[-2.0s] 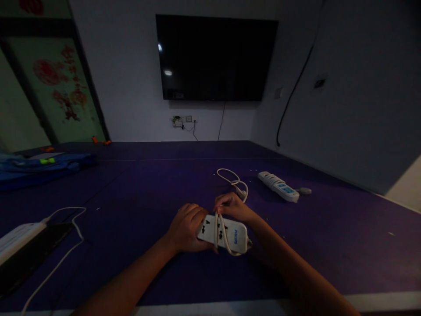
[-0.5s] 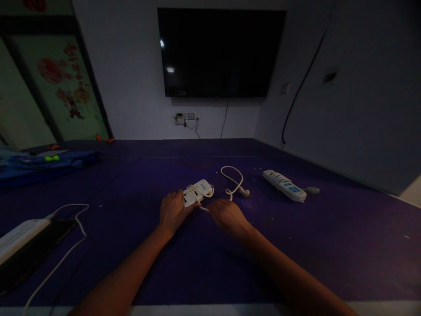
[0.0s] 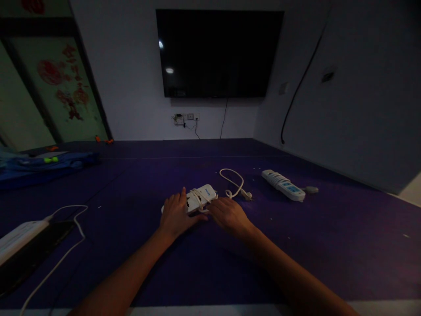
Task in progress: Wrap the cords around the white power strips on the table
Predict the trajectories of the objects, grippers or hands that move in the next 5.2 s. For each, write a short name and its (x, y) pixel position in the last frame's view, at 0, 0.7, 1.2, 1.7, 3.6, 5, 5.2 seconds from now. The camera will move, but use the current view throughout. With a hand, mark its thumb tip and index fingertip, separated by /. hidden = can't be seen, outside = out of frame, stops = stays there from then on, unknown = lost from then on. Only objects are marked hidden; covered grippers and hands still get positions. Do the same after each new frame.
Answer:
white Philips power strip with cord: (195, 200) (204, 217) (218, 237) (218, 237) (209, 212) (198, 193) (198, 195)
left hand: (204, 216)/(186, 190) (211, 241)/(202, 207) (220, 262)/(216, 220) (221, 261)/(214, 221) (216, 234)/(200, 197) (194, 200)/(186, 188) (193, 199)/(189, 191)
right hand: (208, 212)/(206, 211) (206, 230)/(203, 205) (215, 226)/(204, 208) (214, 220)/(205, 203) unknown

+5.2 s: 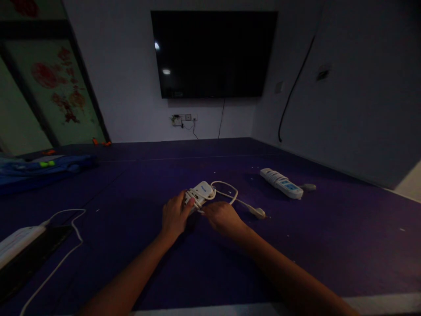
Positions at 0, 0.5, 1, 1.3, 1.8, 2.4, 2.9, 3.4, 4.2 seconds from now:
white Philips power strip with cord: (197, 196) (198, 203) (200, 207) (206, 221) (211, 227) (216, 232) (217, 229) (200, 198) (186, 187)
left hand: (192, 200)/(187, 192) (198, 206)/(191, 196) (201, 211)/(199, 195) (213, 248)/(208, 209) (216, 249)/(210, 202) (218, 260)/(216, 204) (218, 257)/(214, 205) (203, 218)/(188, 190) (189, 194)/(173, 184)
right hand: (204, 215)/(205, 216) (205, 219)/(204, 217) (202, 221)/(203, 217) (203, 234)/(204, 214) (211, 229)/(211, 206) (212, 212)/(216, 209) (210, 205)/(211, 210) (207, 203)/(202, 202) (200, 213)/(194, 209)

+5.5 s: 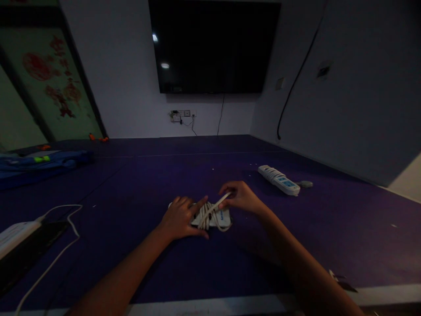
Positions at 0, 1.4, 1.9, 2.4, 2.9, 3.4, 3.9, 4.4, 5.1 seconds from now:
white Philips power strip with cord: (206, 216) (208, 203) (191, 186) (193, 191) (197, 202) (204, 217) (208, 226) (209, 224) (214, 228)
left hand: (208, 240)/(207, 198) (213, 226)/(197, 189) (194, 197)/(180, 185) (197, 202)/(182, 185) (203, 215)/(192, 188) (208, 244)/(204, 202) (206, 249)/(209, 207) (202, 241)/(210, 200) (205, 245)/(214, 208)

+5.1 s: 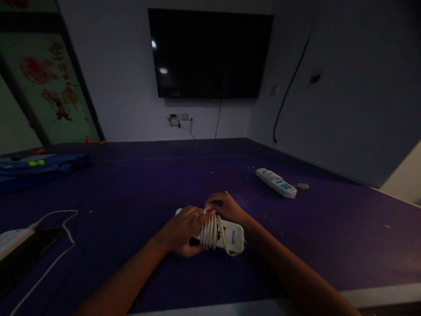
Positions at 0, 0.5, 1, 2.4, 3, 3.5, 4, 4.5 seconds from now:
white Philips power strip with cord: (214, 232) (206, 206) (190, 188) (205, 193) (224, 184) (257, 189) stops
left hand: (205, 250)/(213, 212) (201, 225)/(193, 194) (191, 199)/(182, 186) (201, 214)/(194, 191) (203, 217)/(201, 195) (201, 216)/(202, 198) (201, 218)/(204, 200) (201, 219)/(205, 201)

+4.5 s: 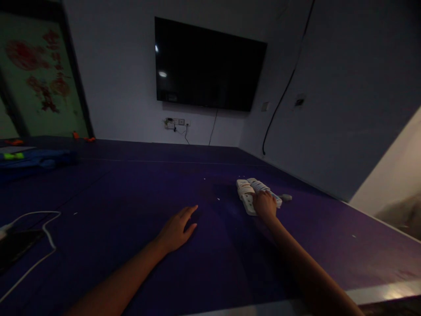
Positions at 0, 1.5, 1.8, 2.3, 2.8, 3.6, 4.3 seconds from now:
right hand: (254, 194)/(256, 197) (244, 206)/(253, 193) (248, 203)/(253, 191) (250, 198)/(249, 191) (246, 202)/(247, 194) stops

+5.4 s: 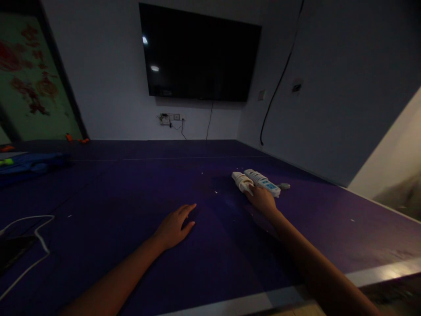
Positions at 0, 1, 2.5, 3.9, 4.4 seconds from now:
left hand: (193, 223)/(197, 205) (193, 223)/(197, 205) (193, 223)/(197, 206) (169, 198)/(187, 193) unknown
right hand: (246, 191)/(248, 190) (245, 190)/(250, 187) (243, 192)/(249, 183) (186, 231)/(179, 208) unknown

